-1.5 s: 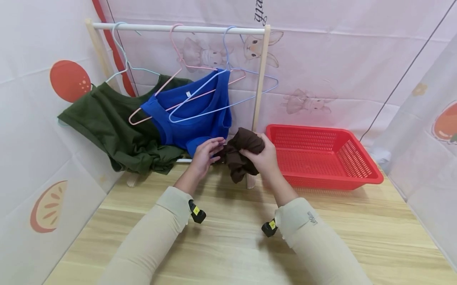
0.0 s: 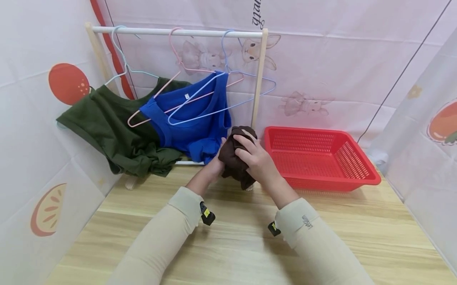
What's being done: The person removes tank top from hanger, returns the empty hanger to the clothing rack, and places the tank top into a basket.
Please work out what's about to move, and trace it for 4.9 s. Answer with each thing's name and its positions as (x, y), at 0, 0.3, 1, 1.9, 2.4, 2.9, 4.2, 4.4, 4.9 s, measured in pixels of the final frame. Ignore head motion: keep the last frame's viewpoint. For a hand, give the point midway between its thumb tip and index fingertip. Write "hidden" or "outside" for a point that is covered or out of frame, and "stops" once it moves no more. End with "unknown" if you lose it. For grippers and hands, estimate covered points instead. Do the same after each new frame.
brown tank top: (236, 155) (234, 154) (231, 146) (237, 150) (238, 153) (240, 153) (251, 152) (252, 151) (248, 151)
left hand: (231, 137) (228, 141) (228, 142) (230, 141) (231, 143) (230, 144) (243, 156) (245, 157) (236, 140)
right hand: (235, 153) (232, 155) (232, 163) (245, 146) (242, 153) (243, 150) (246, 142) (247, 141) (250, 140)

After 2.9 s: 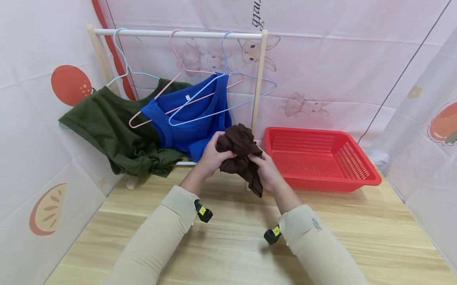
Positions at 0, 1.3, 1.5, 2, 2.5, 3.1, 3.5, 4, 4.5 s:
brown tank top: (240, 154) (251, 152) (252, 152) (248, 152) (248, 154) (248, 158) (252, 156) (260, 151) (286, 141)
left hand: (230, 144) (243, 157) (246, 157) (236, 141) (242, 144) (244, 148) (246, 144) (252, 137) (267, 147)
right hand: (243, 150) (246, 142) (247, 142) (250, 141) (251, 142) (251, 145) (247, 150) (256, 144) (286, 134)

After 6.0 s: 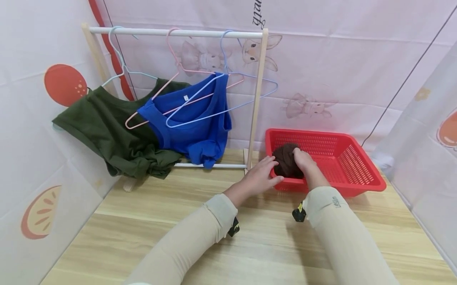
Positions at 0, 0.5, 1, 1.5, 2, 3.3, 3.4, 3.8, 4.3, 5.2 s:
right hand: (293, 149) (296, 156) (294, 162) (291, 159) (289, 157) (281, 158) (282, 157) (287, 151) (279, 142) (250, 116)

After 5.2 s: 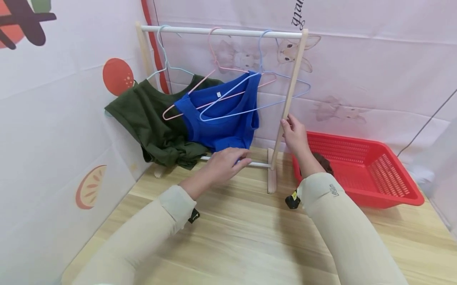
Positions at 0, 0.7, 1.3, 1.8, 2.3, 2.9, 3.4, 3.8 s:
left hand: (247, 157) (209, 112) (206, 68) (211, 66) (215, 70) stops

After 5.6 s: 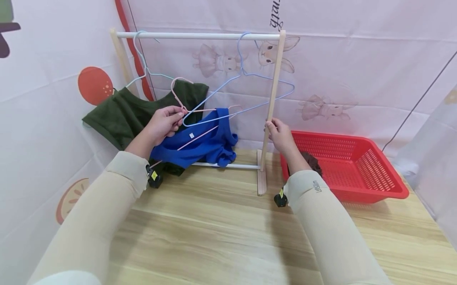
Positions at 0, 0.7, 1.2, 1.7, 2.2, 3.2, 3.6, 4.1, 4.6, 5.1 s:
blue tank top: (200, 142) (198, 151) (201, 154) (209, 152) (213, 153) (220, 153) (224, 152) (227, 152) stops
pink hanger: (188, 122) (186, 140) (193, 144) (200, 141) (205, 141) (206, 139) (205, 136) (204, 137) (205, 135) (205, 133)
left hand: (182, 112) (179, 133) (186, 139) (194, 133) (202, 132) (204, 133) (202, 132) (201, 131) (201, 123) (200, 123)
right hand: (263, 122) (263, 122) (263, 122) (269, 122) (237, 144) (258, 144) (265, 140) (269, 137) (270, 134) (273, 134)

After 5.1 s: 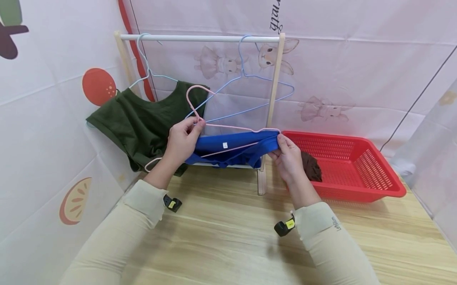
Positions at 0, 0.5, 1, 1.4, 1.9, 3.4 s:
blue tank top: (230, 150) (230, 151) (230, 155) (229, 157) stops
pink hanger: (207, 133) (212, 131) (219, 129) (225, 127) (230, 125) (229, 122)
left hand: (202, 123) (206, 122) (214, 119) (220, 118) (225, 117) (217, 115)
right hand: (273, 134) (269, 135) (258, 139) (246, 142) (227, 151) (229, 158)

